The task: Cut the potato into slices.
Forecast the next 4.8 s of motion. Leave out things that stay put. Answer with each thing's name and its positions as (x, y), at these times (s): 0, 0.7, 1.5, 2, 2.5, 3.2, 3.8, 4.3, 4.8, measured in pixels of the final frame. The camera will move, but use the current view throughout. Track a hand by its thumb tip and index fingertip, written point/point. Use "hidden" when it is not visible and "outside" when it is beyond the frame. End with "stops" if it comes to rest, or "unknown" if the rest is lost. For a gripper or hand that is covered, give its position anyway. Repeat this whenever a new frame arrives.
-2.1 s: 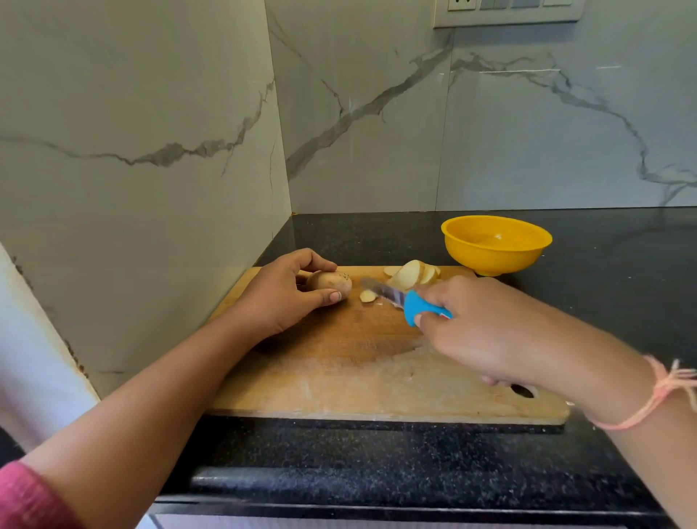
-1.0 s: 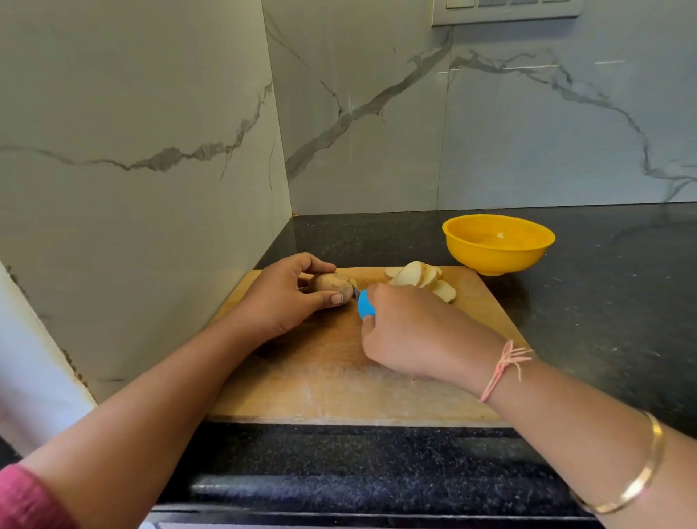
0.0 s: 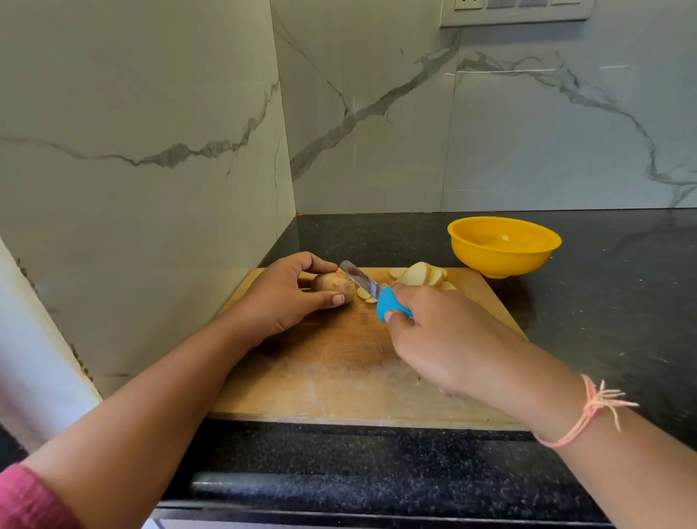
blue-handled knife: (389, 303) (363, 292) (392, 321) (418, 300) (381, 305) (357, 288) (392, 325) (391, 304) (365, 295)
right hand: (383, 305)/(376, 286) (358, 305)/(361, 295) (393, 334)/(382, 303) (419, 305)/(403, 277) (376, 311)/(372, 302) (357, 300)/(360, 282) (395, 340)/(384, 314) (387, 307)/(377, 285) (359, 309)/(375, 313)

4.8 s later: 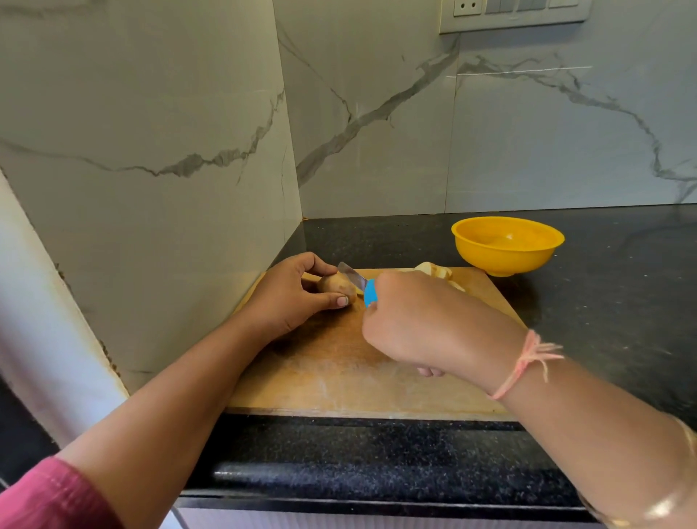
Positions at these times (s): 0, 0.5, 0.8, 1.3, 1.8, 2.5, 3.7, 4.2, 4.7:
blue-handled knife: (371, 293) (360, 297) (364, 307) (412, 320) (386, 301) (355, 297) (361, 291) (354, 304) (393, 323)
brown potato: (338, 287) (337, 286) (339, 287) (330, 282) (331, 285) (332, 285) (335, 286) (336, 285) (322, 278)
left hand: (349, 299)/(340, 273) (350, 294)/(342, 271) (349, 289)/(338, 268) (341, 286)/(331, 263) (344, 293)/(333, 269) (344, 291)/(333, 271) (342, 294)/(336, 274) (342, 289)/(335, 268) (329, 278)/(322, 262)
right hand: (366, 307)/(382, 310) (353, 309)/(365, 308) (361, 322)/(361, 306) (419, 330)/(403, 306) (385, 305)/(378, 287) (349, 309)/(356, 308) (361, 307)/(368, 310) (348, 319)/(350, 310) (393, 337)/(388, 318)

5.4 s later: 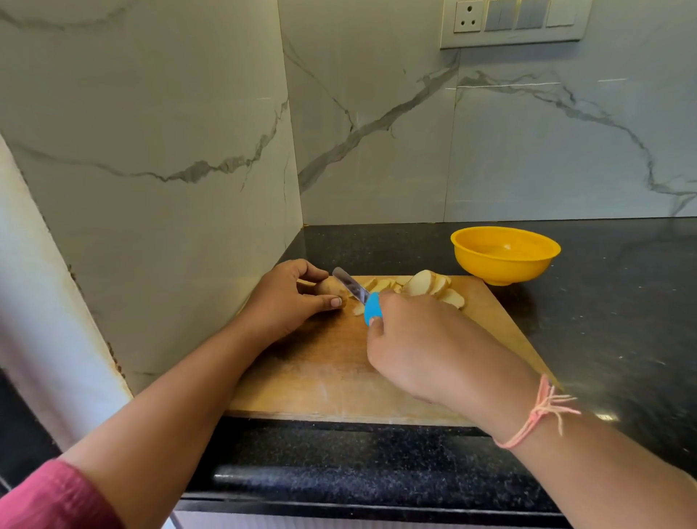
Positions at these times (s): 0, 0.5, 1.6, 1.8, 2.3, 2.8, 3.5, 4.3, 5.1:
blue-handled knife: (374, 308) (346, 298) (355, 292) (345, 289) (360, 317) (406, 315) (362, 299) (347, 301) (398, 329)
left hand: (343, 298)/(332, 276) (339, 298)/(332, 280) (341, 300)/(330, 283) (339, 300)/(332, 284) (340, 291)/(328, 275) (335, 291)/(330, 273) (338, 298)/(332, 282) (335, 296)/(332, 278) (333, 288)/(327, 274)
right hand: (366, 316)/(368, 306) (345, 309)/(364, 318) (351, 303)/(361, 304) (343, 302)/(353, 296) (357, 331)/(358, 324) (407, 319)/(394, 296) (360, 309)/(360, 308) (345, 317)/(345, 309) (406, 341)/(392, 319)

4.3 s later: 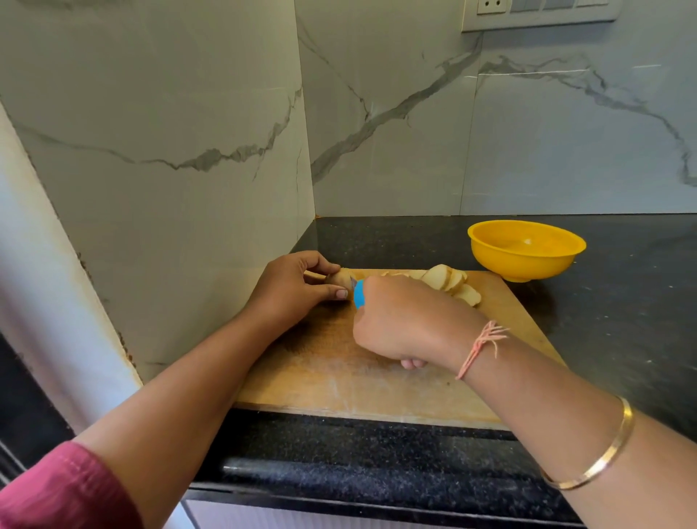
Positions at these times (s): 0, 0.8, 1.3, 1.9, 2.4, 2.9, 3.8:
blue-handled knife: (359, 294) (412, 325) (386, 297) (359, 277) (363, 304) (394, 299) (352, 276)
right hand: (357, 311)/(357, 303) (421, 338)/(406, 315) (384, 303)/(380, 282) (362, 294)/(376, 306) (357, 319)/(364, 300) (392, 308)/(387, 296) (349, 295)/(360, 280)

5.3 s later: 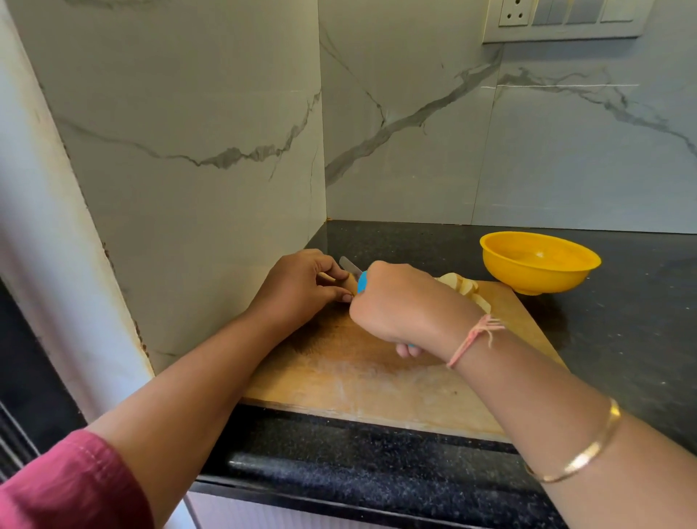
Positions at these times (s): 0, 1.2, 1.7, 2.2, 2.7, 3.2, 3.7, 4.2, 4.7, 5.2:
blue-handled knife: (363, 282) (394, 299) (363, 290) (362, 293) (374, 318) (403, 304) (375, 297) (358, 289) (366, 309) (379, 319)
right hand: (365, 300)/(363, 286) (391, 303)/(389, 285) (356, 302)/(362, 305) (358, 310)/(363, 298) (373, 336)/(373, 305) (403, 312)/(398, 290) (375, 313)/(376, 296) (353, 302)/(358, 295) (363, 327)/(368, 300) (382, 335)/(377, 301)

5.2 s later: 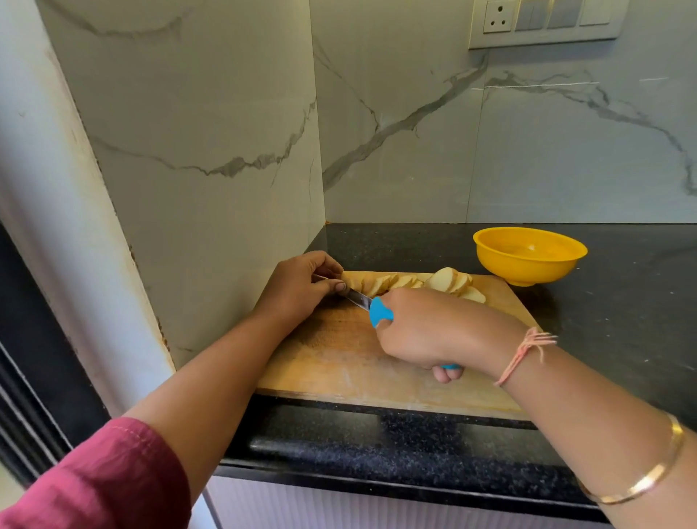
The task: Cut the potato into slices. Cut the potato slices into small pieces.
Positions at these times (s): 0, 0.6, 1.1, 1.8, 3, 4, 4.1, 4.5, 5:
blue-handled knife: (380, 312) (450, 292) (453, 243) (460, 255) (465, 252) (438, 302) (433, 312) (412, 318) (419, 315)
pile of potato slices: (451, 285) (451, 285) (451, 285) (455, 283) (466, 295) (466, 283) stops
left hand: (341, 281)/(344, 270) (342, 296)/(355, 267) (375, 271)/(364, 252) (416, 251)/(421, 252) (382, 272)/(392, 265) (373, 297)/(385, 250) (371, 297)/(382, 247) (373, 297)/(379, 247) (370, 299)/(369, 246)
right hand: (383, 327)/(378, 296) (444, 290)/(428, 282) (443, 245)/(442, 256) (455, 241)/(443, 268) (454, 237)/(444, 255) (432, 301)/(418, 268) (426, 306)/(414, 273) (406, 315)/(403, 301) (411, 310)/(407, 291)

